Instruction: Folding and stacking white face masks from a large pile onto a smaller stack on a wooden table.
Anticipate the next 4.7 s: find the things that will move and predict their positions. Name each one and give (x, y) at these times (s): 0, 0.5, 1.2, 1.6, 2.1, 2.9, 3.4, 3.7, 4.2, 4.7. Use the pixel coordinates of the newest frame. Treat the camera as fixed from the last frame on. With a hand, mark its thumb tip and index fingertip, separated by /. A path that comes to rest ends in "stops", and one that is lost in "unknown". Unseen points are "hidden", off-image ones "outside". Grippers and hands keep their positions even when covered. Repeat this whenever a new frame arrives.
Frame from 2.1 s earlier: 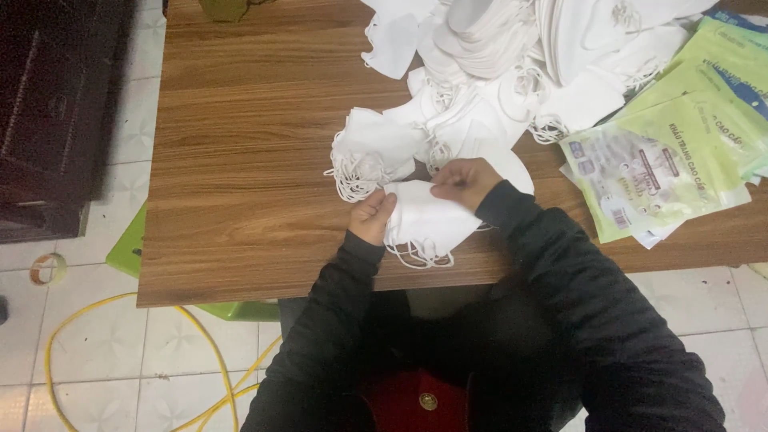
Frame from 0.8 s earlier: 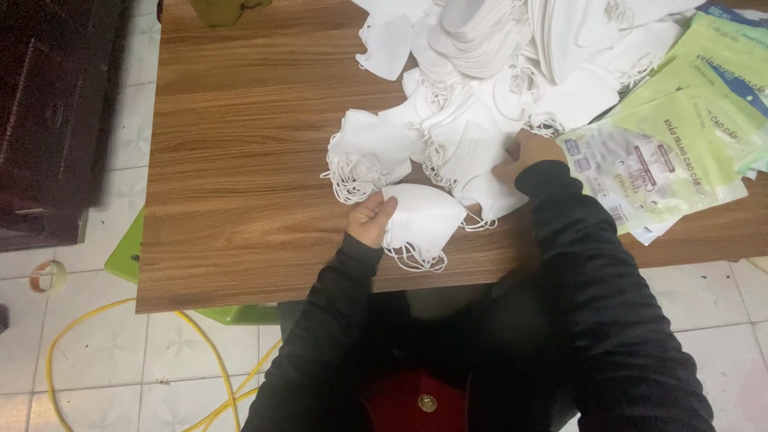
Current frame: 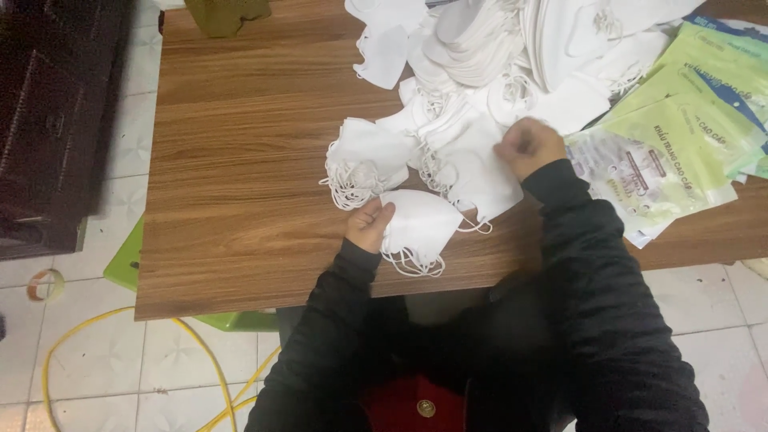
white face mask: (485, 178) (435, 220) (423, 224) hidden hidden hidden hidden hidden hidden hidden
white face mask: hidden hidden (483, 179) (483, 179) (479, 180) (429, 222) (423, 223) hidden hidden hidden
white face mask: hidden hidden hidden hidden hidden (473, 157) (473, 157) (473, 157) (472, 166) (455, 182)
right hand: (498, 144)/(503, 141) (429, 196)/(429, 189) (416, 202)/(419, 194) (485, 169)/(494, 148) (495, 168)/(506, 150) (421, 201)/(426, 192) (418, 202)/(420, 196) (451, 159)/(452, 157) (477, 159)/(492, 138) (455, 156)/(462, 147)

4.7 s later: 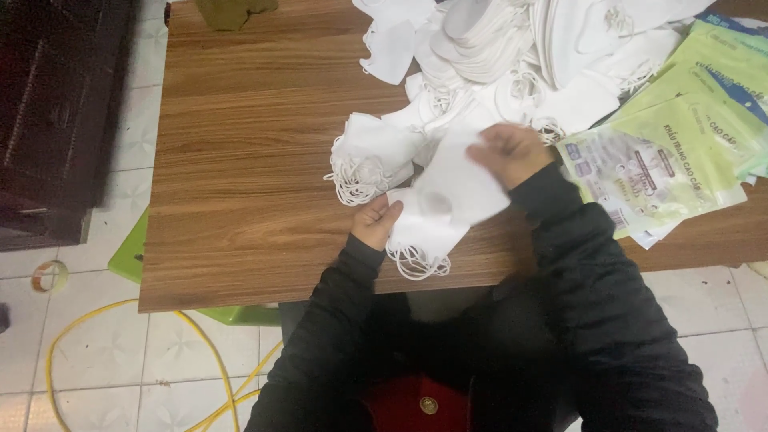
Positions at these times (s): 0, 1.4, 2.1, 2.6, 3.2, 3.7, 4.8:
white face mask: hidden (469, 151) (464, 168) (432, 219) (430, 221) hidden hidden
white face mask: hidden hidden hidden (469, 147) (469, 147) (469, 147) (433, 219)
right hand: (462, 153)/(469, 144) (476, 158)/(497, 132) (464, 166)/(464, 154) (431, 214)/(439, 208) (428, 212)/(433, 205) (479, 157)/(502, 134) (433, 206)/(442, 199)

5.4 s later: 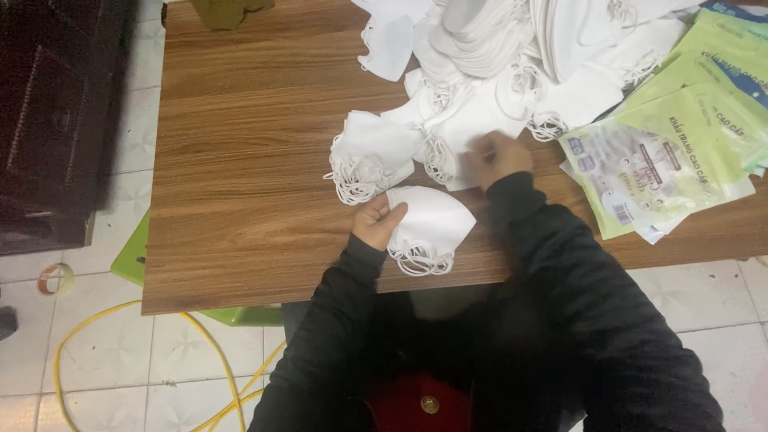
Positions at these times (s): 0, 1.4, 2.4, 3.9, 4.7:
white face mask: (466, 142) (462, 135) (435, 212) hidden hidden
white face mask: hidden hidden (467, 138) (467, 138) (434, 215)
right hand: (464, 152)/(474, 146) (483, 129)/(488, 114) (444, 193)/(446, 185) (481, 155)/(502, 124) (437, 201)/(448, 196)

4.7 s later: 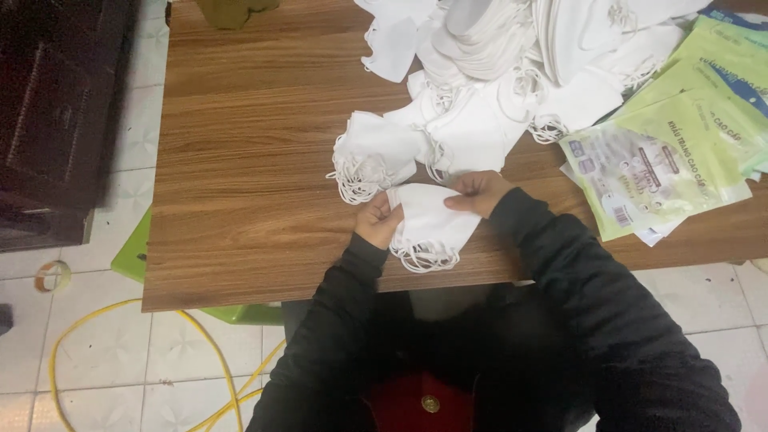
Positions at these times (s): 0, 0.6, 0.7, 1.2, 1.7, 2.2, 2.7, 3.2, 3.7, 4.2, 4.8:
white face mask: (470, 138) (470, 138) (470, 138) (464, 139) (443, 202) (434, 217) hidden hidden hidden hidden hidden
white face mask: hidden hidden hidden hidden hidden (467, 142) (467, 142) (461, 138) (436, 214) (434, 217) hidden
left hand: (410, 201)/(405, 190) (417, 210)/(409, 194) (416, 210)/(409, 195) (415, 212)/(408, 194) (411, 209)/(398, 205) (399, 203)/(406, 209) (409, 210)/(409, 213) (409, 208)/(409, 210) (396, 198)/(404, 204) (406, 205)/(407, 205) (408, 213)/(410, 200)
right hand: (438, 202)/(449, 197) (477, 158)/(483, 149) (483, 153)/(498, 132) (489, 135)/(498, 126) (449, 183)/(452, 175) (440, 204)/(447, 201) (478, 153)/(497, 125) (487, 127)/(493, 123) (445, 199)/(449, 193) (444, 195)/(446, 190) (476, 154)/(501, 129)

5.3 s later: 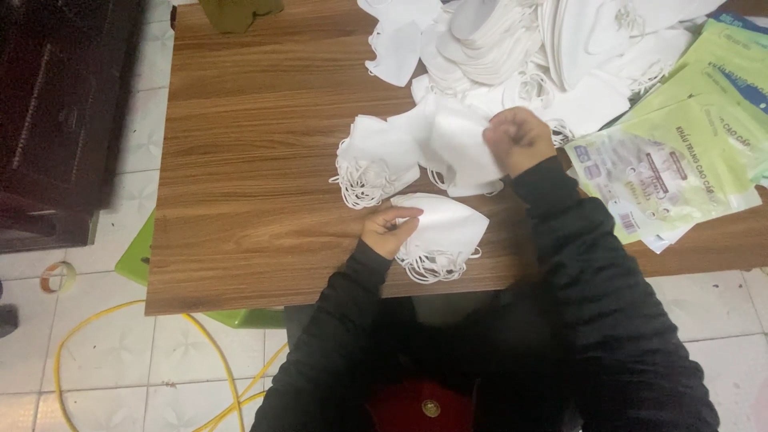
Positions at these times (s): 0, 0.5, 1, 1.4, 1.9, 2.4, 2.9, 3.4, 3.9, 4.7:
white face mask: (463, 144) (438, 220) (436, 212) hidden hidden hidden hidden hidden hidden hidden
white face mask: hidden (450, 159) (450, 159) (450, 159) (446, 164) (457, 148) (433, 210) (431, 214) hidden hidden
left hand: (418, 223)/(421, 213) (401, 197)/(416, 206) (367, 197)/(399, 210) (408, 203)/(412, 215) (408, 206)/(408, 215) (409, 208)/(409, 211) (400, 201)/(406, 201) (410, 204)/(411, 208) (411, 206)/(412, 209) (410, 212)/(408, 206)
right hand: (492, 127)/(491, 123) (443, 202)/(443, 197) (446, 190)/(444, 186) (464, 159)/(462, 157) (456, 170)/(465, 154) (467, 134)/(475, 131) (440, 196)/(450, 201) (436, 205)/(445, 204) (483, 156)/(503, 131) (485, 149)/(491, 142)

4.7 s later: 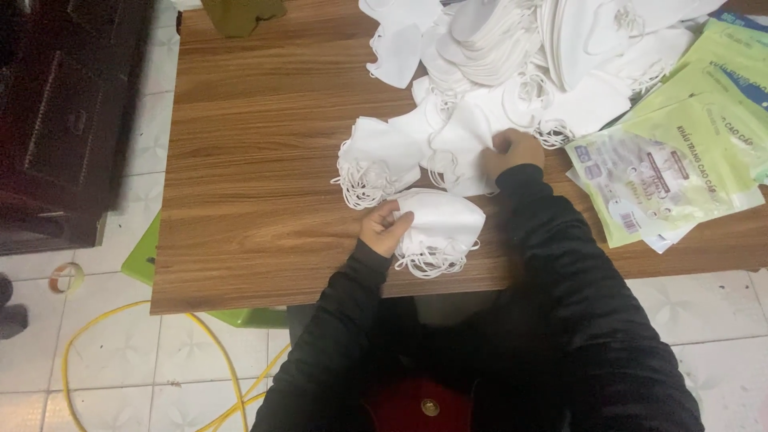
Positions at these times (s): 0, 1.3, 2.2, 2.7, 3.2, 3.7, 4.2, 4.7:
white face mask: hidden (470, 141) (472, 143) (480, 125) (434, 215) hidden hidden hidden
white face mask: hidden hidden hidden hidden (477, 129) (477, 129) (476, 133) (439, 207)
left hand: (412, 214)/(410, 208) (411, 212)/(402, 186) (417, 221)/(418, 207) (417, 222)/(418, 209) (392, 194)/(407, 194) (408, 207)/(412, 203) (409, 204)/(415, 204) (396, 198)/(410, 206)
right hand: (488, 151)/(494, 144) (484, 150)/(501, 131) (496, 157)/(506, 139) (501, 123)/(510, 118) (445, 202)/(447, 196) (483, 147)/(495, 134) (506, 110)/(508, 109) (447, 188)/(451, 181)

